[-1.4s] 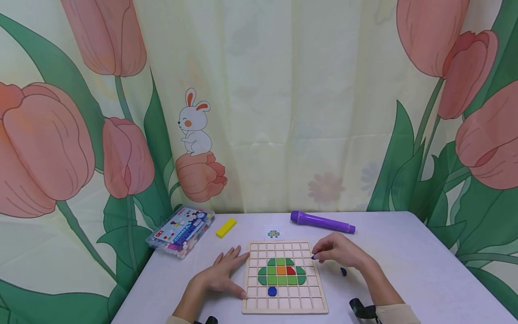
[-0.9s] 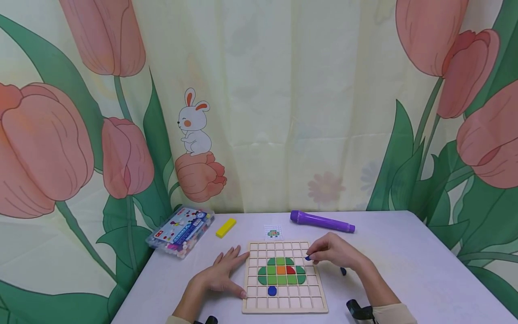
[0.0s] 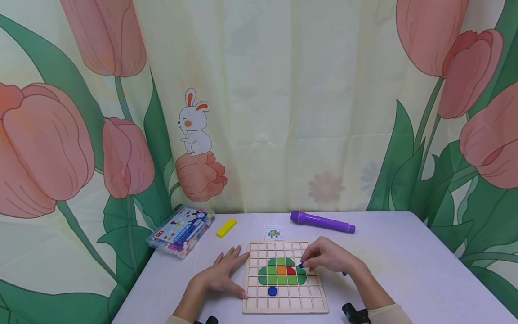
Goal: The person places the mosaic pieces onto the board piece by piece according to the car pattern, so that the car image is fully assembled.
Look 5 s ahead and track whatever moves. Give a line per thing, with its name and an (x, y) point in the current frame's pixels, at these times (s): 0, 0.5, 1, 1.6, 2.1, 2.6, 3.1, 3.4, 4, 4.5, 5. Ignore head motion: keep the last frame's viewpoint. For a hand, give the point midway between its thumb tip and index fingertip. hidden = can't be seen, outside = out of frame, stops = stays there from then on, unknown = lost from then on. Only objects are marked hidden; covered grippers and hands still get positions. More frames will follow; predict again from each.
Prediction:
blue semicircle mosaic piece: (301, 265) (296, 276) (292, 287) (292, 290) stops
right hand: (305, 266) (299, 277) (296, 286) (295, 291) (297, 293) (298, 295) (298, 283) (304, 268) (318, 261) (331, 261) (346, 272)

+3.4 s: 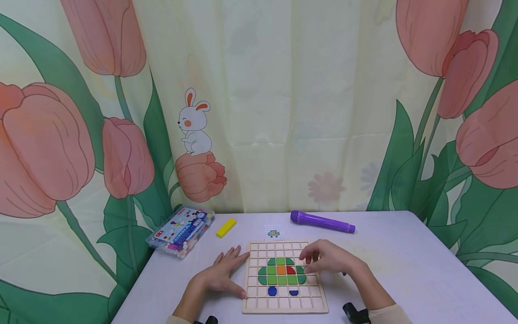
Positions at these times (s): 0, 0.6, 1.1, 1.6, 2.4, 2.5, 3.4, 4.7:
blue semicircle mosaic piece: (344, 274) (344, 274) (344, 274) (342, 269) (340, 268) (338, 267) (320, 257) (296, 274)
right hand: (304, 268) (317, 261) (331, 261) (346, 272) (344, 273) (343, 272) (323, 261) (298, 275)

